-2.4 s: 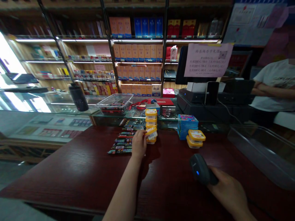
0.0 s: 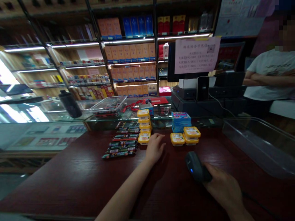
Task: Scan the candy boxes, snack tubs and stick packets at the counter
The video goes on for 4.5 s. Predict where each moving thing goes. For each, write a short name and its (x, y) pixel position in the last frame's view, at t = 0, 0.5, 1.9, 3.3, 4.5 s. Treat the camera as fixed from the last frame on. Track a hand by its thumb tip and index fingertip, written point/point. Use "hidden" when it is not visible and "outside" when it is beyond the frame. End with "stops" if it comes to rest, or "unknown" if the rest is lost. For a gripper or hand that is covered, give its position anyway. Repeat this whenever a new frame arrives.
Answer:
handheld barcode scanner: (197, 168) (196, 169) (190, 168) (193, 167) (192, 169)
yellow-lidded snack tub: (144, 139) (144, 139) (155, 140) (177, 133) (177, 133)
left hand: (164, 144)/(165, 137) (140, 142)/(143, 142) (150, 144)/(151, 142) (173, 144)/(173, 138) (138, 118)/(138, 111)
right hand: (205, 174)/(200, 166) (204, 176)/(201, 168) (201, 176)/(193, 168) (203, 173)/(198, 166) (203, 176)/(197, 169)

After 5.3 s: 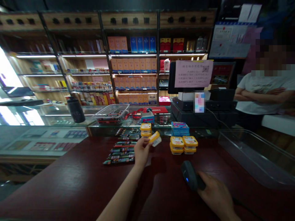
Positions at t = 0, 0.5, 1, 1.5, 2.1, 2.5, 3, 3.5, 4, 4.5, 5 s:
handheld barcode scanner: (191, 176) (185, 180) (184, 179) (190, 175) (191, 174) (192, 176) (192, 175) (191, 176) (188, 175) (183, 174) (188, 174)
yellow-lidded snack tub: (155, 139) (157, 150) (157, 151) (166, 142) (194, 134) (192, 136) stops
yellow-lidded snack tub: (146, 128) (146, 128) (146, 128) (146, 128) (146, 128) (146, 128) (147, 127) (152, 133) (158, 151) (158, 151) (160, 143)
left hand: (151, 142)/(150, 141) (154, 153)/(153, 152) (154, 154)/(153, 152) (161, 147)/(162, 145) (189, 138)/(190, 136) (176, 137)/(177, 134) (144, 130)/(144, 128) (148, 134)/(148, 133) (155, 152)/(154, 152) (155, 153)/(154, 152) (156, 147)/(156, 145)
right hand: (201, 183)/(195, 174) (186, 191)/(183, 179) (188, 190)/(184, 180) (199, 182)/(194, 175) (202, 184)/(196, 174) (202, 184)/(196, 176) (202, 183)/(196, 175) (201, 182)/(194, 176) (189, 186)/(186, 174) (183, 185)/(181, 173) (198, 181)/(193, 174)

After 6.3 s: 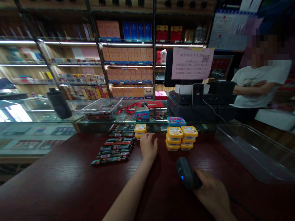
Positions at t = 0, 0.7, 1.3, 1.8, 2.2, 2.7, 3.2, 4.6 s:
handheld barcode scanner: (187, 174) (187, 173) (186, 177) (177, 178) (182, 172) (185, 171) stops
yellow-lidded snack tub: (141, 128) (141, 130) (150, 148) (150, 148) (149, 146) (163, 129) (191, 123) (190, 123)
left hand: (155, 139)/(155, 134) (137, 132)/(139, 130) (146, 152)/(146, 150) (147, 153)/(146, 151) (145, 152)/(145, 149) (158, 135)/(158, 133) (186, 127)/(187, 124) (191, 133)/(189, 124)
right hand: (196, 180)/(191, 173) (196, 180)/(190, 174) (192, 186)/(187, 175) (177, 192)/(174, 179) (192, 181)/(187, 174) (195, 179)/(189, 171) (197, 179)/(192, 173) (197, 179)/(192, 174)

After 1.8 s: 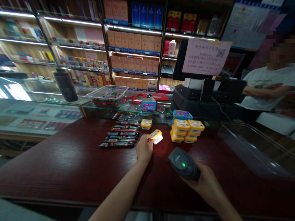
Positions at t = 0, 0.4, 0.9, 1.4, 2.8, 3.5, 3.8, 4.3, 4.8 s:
handheld barcode scanner: (183, 164) (186, 160) (188, 159) (188, 158) (188, 158) (189, 160) (190, 160) (187, 161) (181, 164)
yellow-lidded snack tub: (156, 136) (155, 134) (173, 119) (199, 116) (197, 116) stops
yellow-lidded snack tub: (146, 124) (146, 124) (146, 124) (146, 124) (146, 124) (148, 124) (151, 126) (156, 134) (155, 134)
left hand: (153, 140)/(152, 139) (151, 139)/(151, 137) (168, 124)/(168, 122) (193, 119)/(195, 117) (198, 126)/(196, 117) (143, 126)/(145, 126) (147, 129)/(149, 128) (151, 137)/(153, 135) (152, 138)/(153, 136)
right hand: (183, 175)/(180, 164) (195, 169)/(190, 162) (197, 167)/(192, 160) (199, 167)/(194, 162) (199, 167)/(195, 162) (199, 167)/(193, 161) (198, 166)/(193, 161) (194, 170)/(189, 162) (183, 175)/(179, 165)

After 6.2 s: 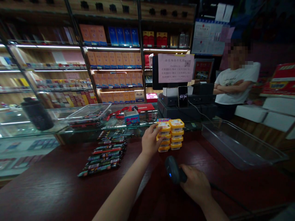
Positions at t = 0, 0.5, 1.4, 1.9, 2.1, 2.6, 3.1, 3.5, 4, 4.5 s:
handheld barcode scanner: (174, 170) (175, 170) (178, 176) (177, 175) (176, 176) (170, 180) (159, 185) (163, 180) (162, 180) (173, 175)
dark stick packet: (99, 169) (99, 169) (101, 176) (124, 169) (135, 166) (135, 164) (132, 164) (134, 163) (135, 163) (143, 146)
left hand: (163, 136)/(163, 128) (163, 138)/(163, 127) (87, 179)/(95, 174) (112, 179)/(117, 175) (123, 174)/(126, 170) (128, 173)/(130, 171) (128, 172)/(128, 175) (128, 173)/(128, 174) (128, 174)/(128, 173) (137, 151)/(138, 153)
right hand: (184, 177)/(178, 172) (184, 177)/(179, 171) (182, 181)/(181, 174) (183, 180)/(182, 174) (183, 181)/(180, 174) (171, 189)/(170, 180) (157, 200)/(157, 189) (163, 193)/(162, 183) (163, 193)/(162, 185) (179, 181)/(176, 173)

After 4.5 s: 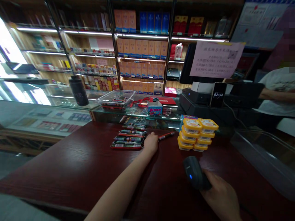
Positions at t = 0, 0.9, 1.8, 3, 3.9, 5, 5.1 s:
handheld barcode scanner: (195, 173) (196, 175) (195, 174) (186, 170) (189, 169) (192, 171) (191, 171)
dark stick packet: (165, 136) (168, 129) stops
dark stick packet: (126, 145) (126, 145) (144, 137) (156, 145) (167, 131) (165, 133) (165, 133)
dark stick packet: (128, 142) (128, 142) (128, 142) (128, 142) (128, 142) (133, 144) (134, 138)
left hand: (157, 140)/(157, 141) (140, 142)/(145, 136) (139, 143)/(140, 139) (149, 150)/(152, 147) (161, 137)/(163, 131) (127, 139)/(130, 135) (131, 139)/(133, 135)
right hand: (203, 181)/(199, 172) (203, 182)/(200, 174) (202, 182)/(198, 174) (196, 179)/(190, 169) (199, 177)/(194, 169) stops

